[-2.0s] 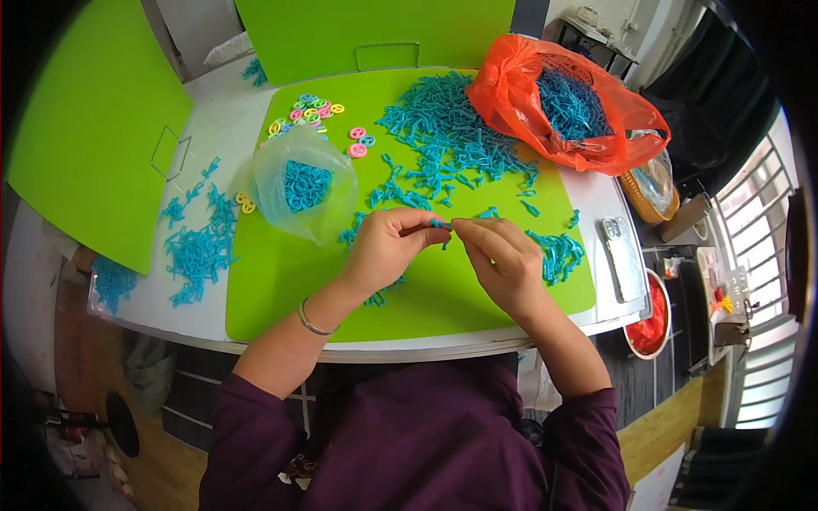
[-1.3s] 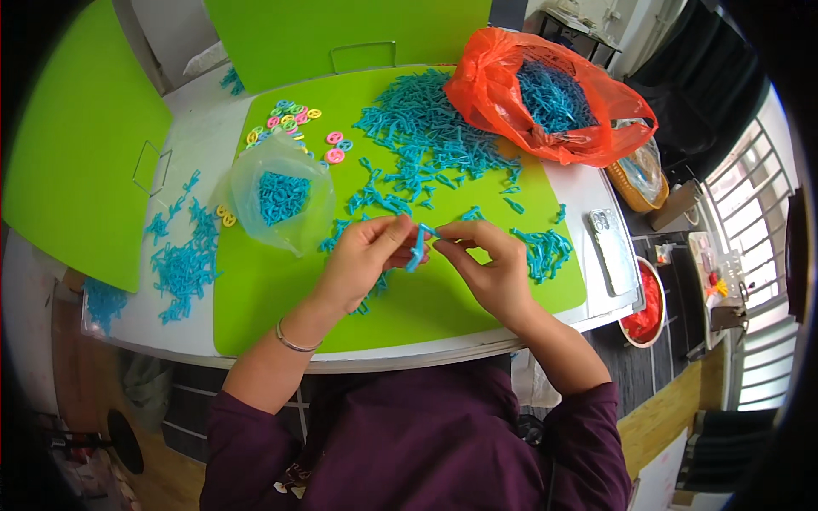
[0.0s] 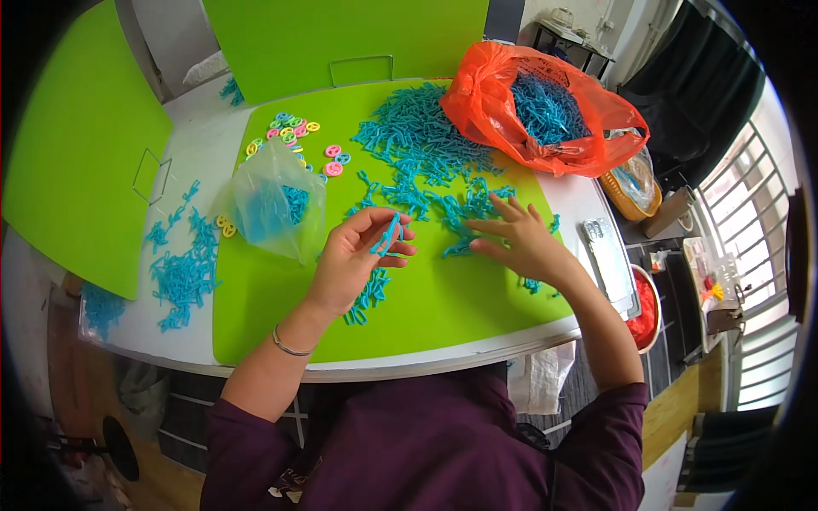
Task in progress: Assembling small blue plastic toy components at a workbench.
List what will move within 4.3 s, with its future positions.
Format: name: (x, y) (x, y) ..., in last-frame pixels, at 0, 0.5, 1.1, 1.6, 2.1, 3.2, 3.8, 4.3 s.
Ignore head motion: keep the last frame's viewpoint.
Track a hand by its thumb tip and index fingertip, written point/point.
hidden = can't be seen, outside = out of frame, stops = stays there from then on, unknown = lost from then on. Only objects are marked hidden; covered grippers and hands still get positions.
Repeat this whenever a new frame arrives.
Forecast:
blue plastic toy assembly: (387, 235) (413, 256) (442, 270) (446, 263) (443, 269) (434, 249) (394, 228) (417, 243)
small blue plastic part: hidden (444, 188) (456, 221) (458, 238) (447, 243) (441, 235) hidden hidden
left hand: (393, 231)/(402, 218) (405, 241)/(418, 233) (425, 256)/(436, 252) (428, 259)/(434, 253) (429, 261)/(434, 252) (428, 252)/(432, 249) (380, 218)/(395, 217) (405, 239)/(415, 235)
right hand: (480, 246)/(476, 221) (451, 187)/(455, 183) (465, 228)/(461, 220) (464, 242)/(454, 237) (457, 248)/(447, 242) (453, 234)/(443, 230) (472, 244)/(470, 235) (464, 232)/(454, 228)

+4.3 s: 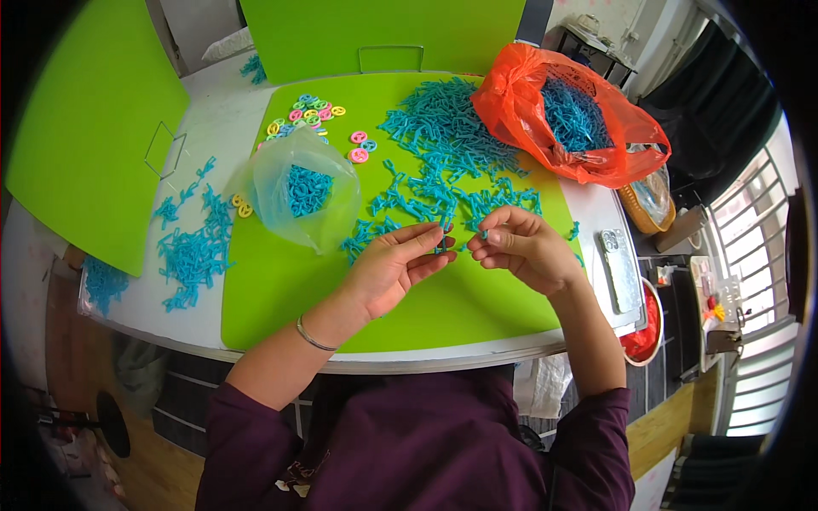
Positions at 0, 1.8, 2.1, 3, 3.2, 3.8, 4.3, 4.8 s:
blue plastic toy assembly: (444, 238) (452, 232) (423, 223) hidden hidden hidden hidden hidden
small blue plastic part: (483, 236) (456, 240) hidden hidden hidden hidden hidden hidden
blue plastic toy assembly: hidden hidden hidden (494, 192) (461, 227) (442, 241) (453, 257) (460, 259)
small blue plastic part: hidden hidden hidden hidden hidden (503, 252) (469, 253) hidden
left hand: (432, 232)/(441, 229) (447, 253)/(448, 239) (438, 244)/(441, 226) (304, 233)/(308, 194) (447, 251)/(457, 216) (439, 250)/(451, 240) (446, 261)/(458, 246) (451, 270)/(463, 258)
right hand: (492, 230)/(482, 226) (461, 253)/(458, 249) (466, 256)/(454, 240) (501, 198)/(505, 198) (474, 229)/(473, 223) (501, 258)/(503, 252) (488, 265)/(487, 254) (486, 280)/(485, 268)

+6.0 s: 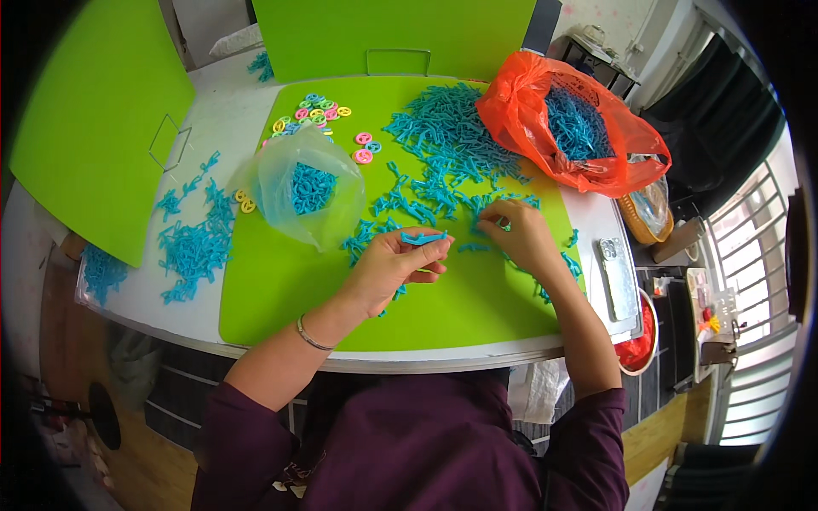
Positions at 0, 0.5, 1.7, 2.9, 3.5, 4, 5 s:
blue plastic toy assembly: (423, 238) (428, 245) (456, 250) (454, 264) (456, 263) (458, 273) (423, 229)
small blue plastic part: (478, 225) (487, 218) (470, 241) (462, 253) (461, 255) (462, 265) hidden
left hand: (441, 245)/(447, 241) (445, 252)/(453, 247) (450, 257)/(449, 276) (448, 266)/(440, 273) (447, 268)/(437, 278) (447, 273)/(437, 281) (412, 218)/(429, 220)
right hand: (486, 223)/(489, 215) (491, 224)/(482, 218) (478, 242)/(466, 238) (466, 258)/(461, 253) (468, 257)/(463, 256) (467, 261)/(462, 258) (456, 220)/(463, 216)

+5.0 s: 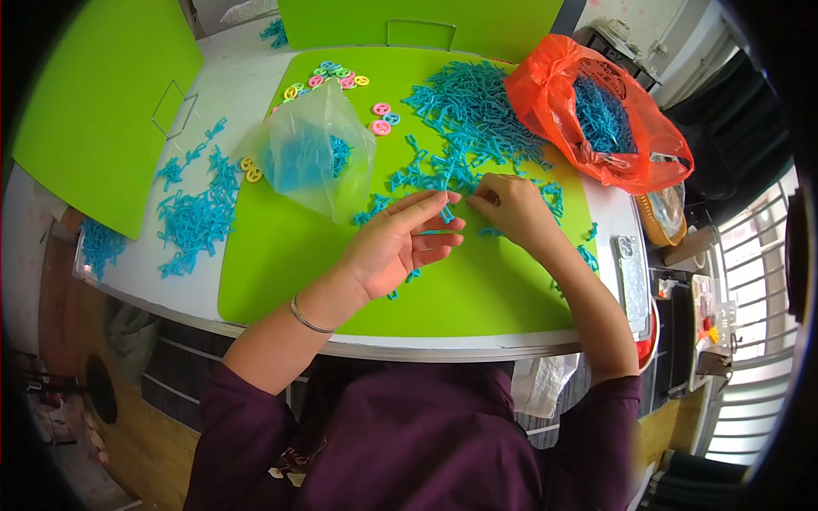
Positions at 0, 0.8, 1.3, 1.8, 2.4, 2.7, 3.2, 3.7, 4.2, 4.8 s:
blue plastic toy assembly: (446, 210) (459, 225) (463, 217) (467, 221) (465, 220) (463, 215) (471, 222) (457, 210) (428, 200) (347, 187)
small blue plastic part: (470, 195) (476, 223) (466, 230) hidden hidden hidden hidden hidden hidden hidden
left hand: (436, 196)/(453, 199) (447, 212)/(461, 214) (452, 219)/(460, 215) (451, 224)/(454, 214) (448, 223)/(451, 215) (451, 218)/(459, 210) (451, 229)/(456, 218) (466, 228)/(464, 205) (451, 218)/(451, 215) (359, 205)/(367, 177)
right hand: (477, 202)/(484, 198) (484, 224)/(473, 216) (477, 230)/(469, 227) (471, 237)/(466, 234) (471, 237)/(467, 235) (481, 226)/(472, 217) (477, 235)/(474, 233) (474, 230)/(465, 221) (542, 204)/(537, 185) (591, 228)/(592, 212)

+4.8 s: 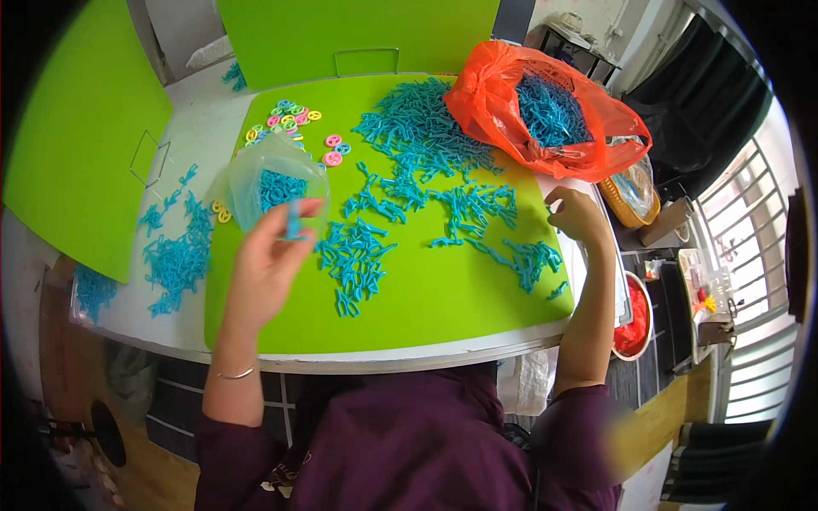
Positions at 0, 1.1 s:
small blue plastic part: (551, 211) (449, 219)
left hand: (306, 236)/(311, 210) (438, 226)/(441, 220)
right hand: (551, 221)/(550, 205) (466, 215)/(452, 196)

